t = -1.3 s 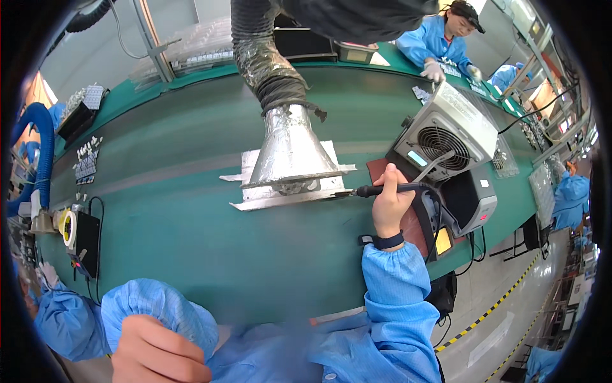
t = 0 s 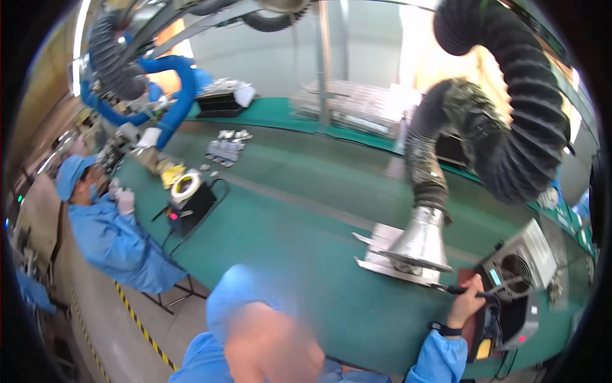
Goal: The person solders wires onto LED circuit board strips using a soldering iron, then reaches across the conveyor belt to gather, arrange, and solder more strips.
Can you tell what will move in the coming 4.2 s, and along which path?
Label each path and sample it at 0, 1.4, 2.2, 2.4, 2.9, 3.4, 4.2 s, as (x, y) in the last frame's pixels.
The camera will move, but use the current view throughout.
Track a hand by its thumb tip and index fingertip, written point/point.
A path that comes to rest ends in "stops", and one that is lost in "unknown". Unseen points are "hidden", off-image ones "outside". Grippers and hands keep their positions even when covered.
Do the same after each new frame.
black soldering iron: (466, 291) (465, 283) (467, 268) (459, 283) stops
left hand: outside outside outside/(216, 370) outside/(223, 372) outside/(237, 381) stops

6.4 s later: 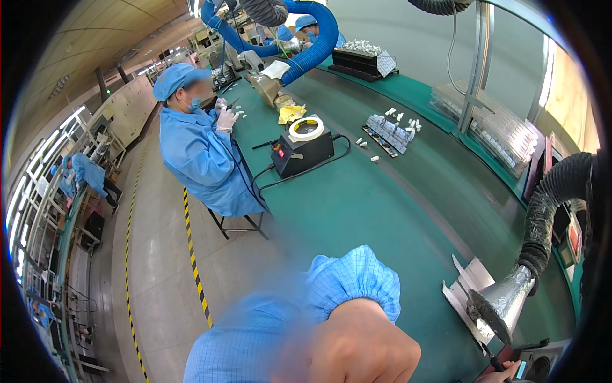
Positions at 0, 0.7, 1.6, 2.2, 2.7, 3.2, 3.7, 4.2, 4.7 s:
bunch of wired LED strips: (388, 134) (388, 134) (388, 134) (435, 151) (439, 151) (435, 147) (440, 154) (451, 160) (447, 157)
left hand: outside/(321, 372) (440, 146)/(435, 170) (403, 158)/(395, 149) (416, 157)/(410, 147) (416, 143)/(400, 136) (419, 141)/(403, 134) (420, 154)/(405, 136) (418, 153)/(405, 141) (419, 151)/(408, 142)
right hand: (521, 360)/(506, 362) (519, 363)/(505, 366) (516, 365)/(506, 365) (515, 370)/(504, 370) (516, 372)/(502, 376) stops

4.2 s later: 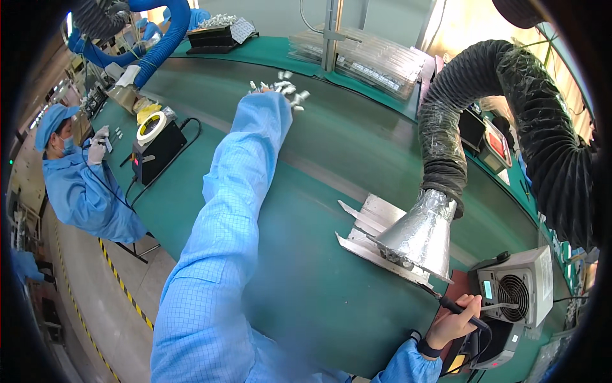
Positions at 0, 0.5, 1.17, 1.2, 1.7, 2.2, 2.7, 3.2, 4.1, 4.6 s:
bunch of wired LED strips: (274, 97) (269, 95) (252, 103) (272, 106) (300, 283) (354, 317) (354, 327) (346, 323) (344, 322) (336, 323)
LED strip with white connectors: hidden hidden hidden hidden hidden hidden (369, 302) (359, 296) (359, 303) (356, 301)
left hand: (274, 105)/(258, 98) (274, 102)/(261, 97) (259, 88)/(258, 90) (263, 90)/(262, 94) (267, 306)/(295, 264) (330, 329)/(375, 320) (317, 329)/(358, 305) (335, 310)/(348, 294) (336, 301)/(350, 292) (328, 299)/(328, 287)

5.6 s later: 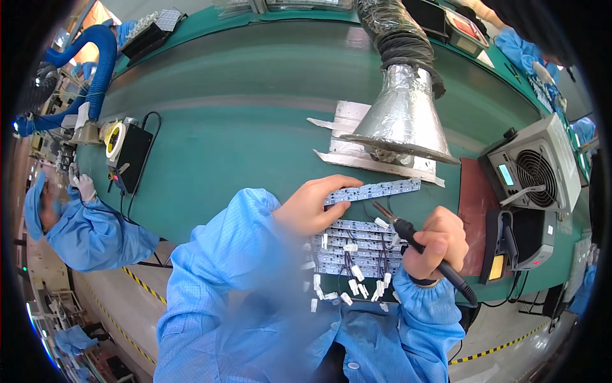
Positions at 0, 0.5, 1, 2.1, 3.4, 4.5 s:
black soldering iron: (414, 239) (398, 235) hidden (411, 236) (431, 219) (429, 219)
right hand: (437, 235)/(424, 238) (408, 228)/(406, 236) unknown

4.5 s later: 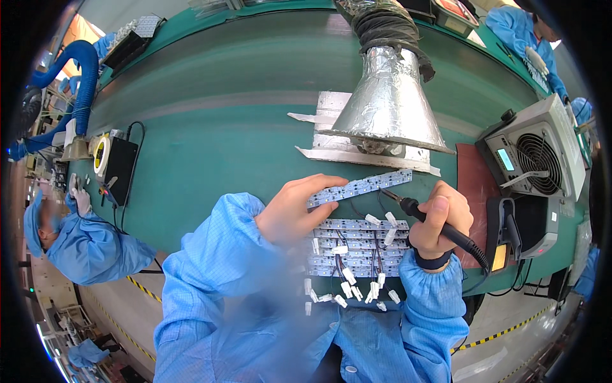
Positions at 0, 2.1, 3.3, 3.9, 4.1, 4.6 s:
black soldering iron: (424, 215) (447, 201) (465, 196) (462, 193) stops
LED strip with white connectors: (358, 188) (346, 184) (340, 184) (339, 187) (333, 189) (331, 198)
left hand: (333, 205)/(344, 183) (320, 198)/(326, 179) (309, 199)/(316, 178) (338, 203)/(339, 175) (334, 200)/(338, 178) (329, 209)/(334, 194)
right hand: (439, 198)/(428, 208) (463, 177)/(447, 194) (485, 175)/(466, 190) (483, 172)/(463, 187) (484, 171)/(465, 186) (488, 170)/(467, 185)

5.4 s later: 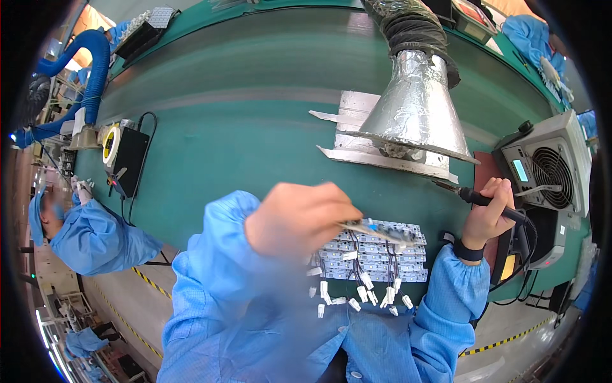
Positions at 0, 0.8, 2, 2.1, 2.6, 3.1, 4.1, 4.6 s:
black soldering iron: (481, 199) (481, 198) (491, 204) (490, 214) (413, 244) (400, 239) (425, 237) (441, 224)
LED strip with white connectors: (361, 228) (285, 127) stops
LED strip with white connectors: (369, 225) (369, 225) (371, 191) (374, 193) stops
left hand: (331, 221)/(349, 208) (292, 145)/(283, 124) (346, 208)/(356, 191) (350, 206)/(360, 187) (351, 203)/(362, 184) (350, 202)/(363, 183) (350, 206)/(363, 182) (349, 209)/(364, 186)
right hand: (504, 181)/(488, 197) (504, 180)/(484, 194) (518, 193)/(498, 204) (517, 208)/(496, 216) (426, 241)/(421, 243) (410, 236)/(409, 239) (449, 234)/(434, 236) (463, 214)/(447, 222)

